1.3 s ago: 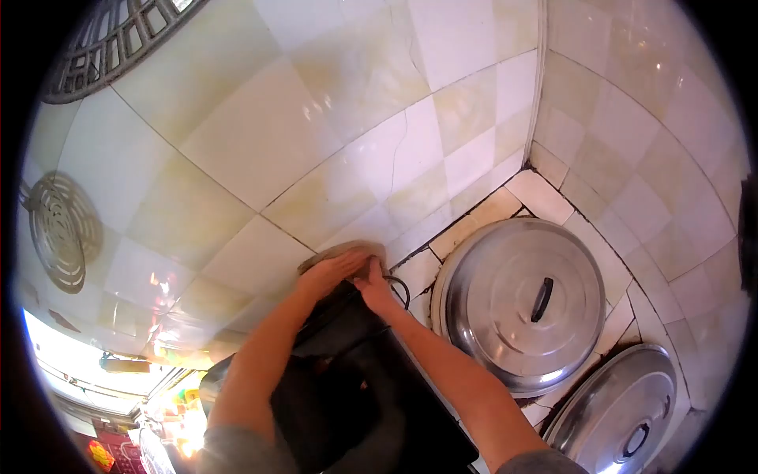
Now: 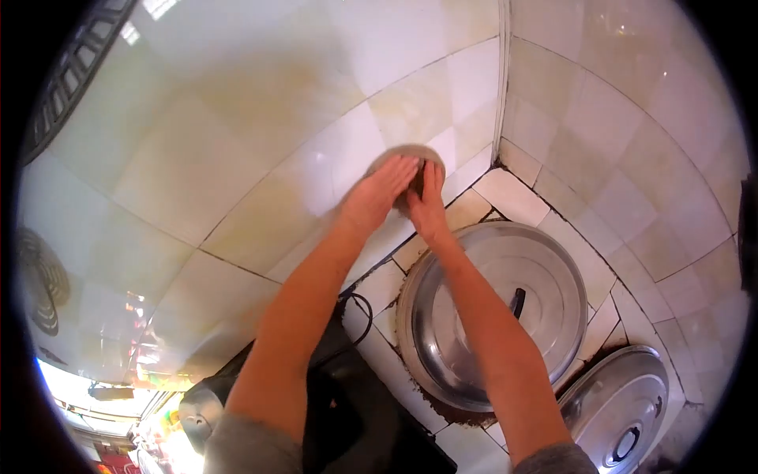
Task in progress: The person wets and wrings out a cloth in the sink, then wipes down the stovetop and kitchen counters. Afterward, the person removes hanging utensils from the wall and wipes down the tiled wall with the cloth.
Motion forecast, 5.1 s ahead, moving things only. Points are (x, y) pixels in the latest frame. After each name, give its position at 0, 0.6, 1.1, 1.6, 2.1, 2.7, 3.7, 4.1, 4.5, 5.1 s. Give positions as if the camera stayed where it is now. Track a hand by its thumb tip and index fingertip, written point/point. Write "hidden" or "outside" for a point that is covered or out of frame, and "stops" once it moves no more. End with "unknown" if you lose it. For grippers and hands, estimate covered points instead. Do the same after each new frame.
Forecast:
brown cloth: (410, 169) (438, 192) (451, 184) (474, 182) (481, 100) (457, 160) (463, 25) outside outside outside
left hand: (391, 196)/(410, 169) (422, 205)/(436, 189) (439, 200)/(449, 184) (453, 217)/(460, 199) (460, 110)/(476, 82) (438, 175)/(460, 146) (285, 66)/outside (257, 50)/outside (261, 48)/outside (259, 44)/outside
right hand: (410, 191)/(427, 161) (445, 188)/(452, 169) (458, 181)/(469, 163) (475, 200)/(480, 184) (491, 104)/(490, 76) (458, 169)/(467, 143) (437, 6)/outside outside outside outside

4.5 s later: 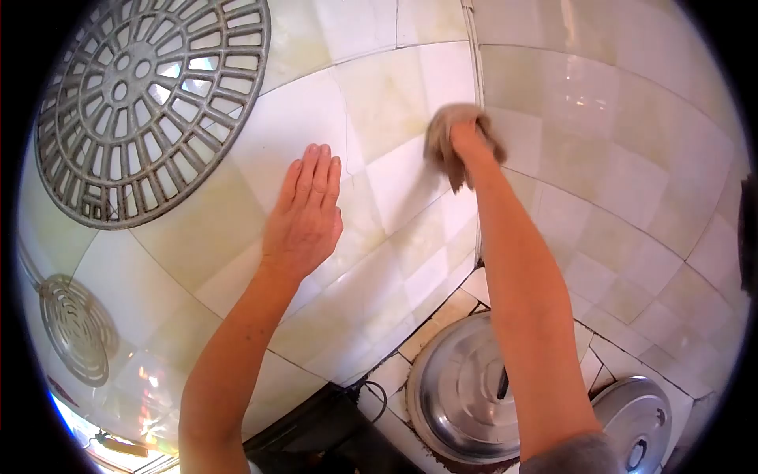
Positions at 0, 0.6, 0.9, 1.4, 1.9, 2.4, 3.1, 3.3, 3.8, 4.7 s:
brown cloth: (463, 140) (432, 78) (371, 125) (285, 191) (260, 371) hidden hidden hidden hidden hidden
left hand: (331, 208)/(334, 162) (330, 205)/(336, 157) (335, 212)/(330, 162) (306, 387)/(291, 339) outside/(190, 441) unknown
right hand: (446, 114)/(453, 102) (414, 70)/(424, 55) (349, 137)/(358, 87) (261, 215)/(274, 160) (266, 356)/(259, 336) unknown

